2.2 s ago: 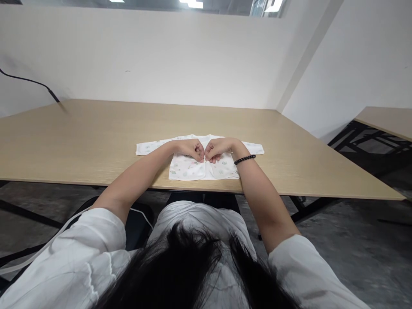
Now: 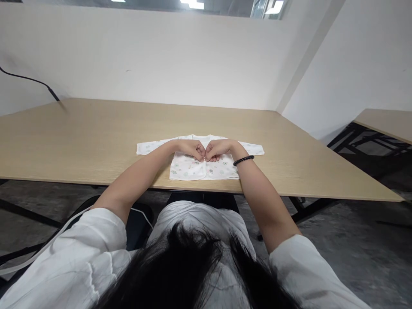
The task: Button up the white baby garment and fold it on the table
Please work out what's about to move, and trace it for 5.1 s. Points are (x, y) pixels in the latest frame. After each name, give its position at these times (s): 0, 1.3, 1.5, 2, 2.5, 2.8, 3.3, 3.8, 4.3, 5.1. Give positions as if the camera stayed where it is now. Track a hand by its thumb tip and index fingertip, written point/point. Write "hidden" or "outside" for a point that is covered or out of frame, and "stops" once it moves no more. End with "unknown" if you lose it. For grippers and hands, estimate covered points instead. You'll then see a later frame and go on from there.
white patterned baby garment: (203, 163) (203, 162) (203, 162) (205, 157) (199, 157) (205, 128) (200, 155) stops
left hand: (203, 164)/(200, 162) (202, 162)/(194, 158) (204, 159)/(192, 153) (185, 142)/(182, 138) (177, 140)/(177, 134) (167, 114)/(168, 113) (165, 168)/(170, 161) (147, 157)/(136, 157) (149, 134)/(141, 134) (196, 172)/(191, 152)
right hand: (205, 165)/(208, 162) (206, 166)/(210, 160) (205, 165)/(210, 158) (222, 139)/(224, 141) (229, 145)/(228, 147) (235, 130)/(230, 120) (241, 173)/(237, 174) (261, 162)/(264, 163) (222, 139)/(229, 129) (221, 163)/(219, 152)

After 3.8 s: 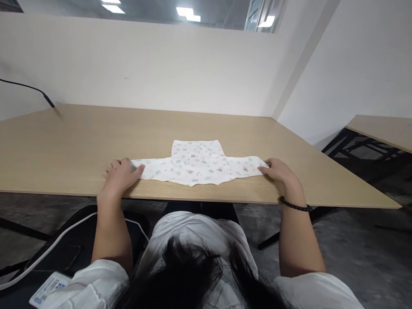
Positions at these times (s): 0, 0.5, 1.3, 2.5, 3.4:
left hand: (143, 166)/(131, 166) (146, 143)/(137, 143) (194, 183)/(188, 161) (180, 158)/(178, 157) (198, 190)/(191, 168)
right hand: (259, 170)/(262, 170) (219, 149)/(226, 139) (219, 172)/(217, 160) (235, 155)/(231, 157) (222, 172)/(222, 161)

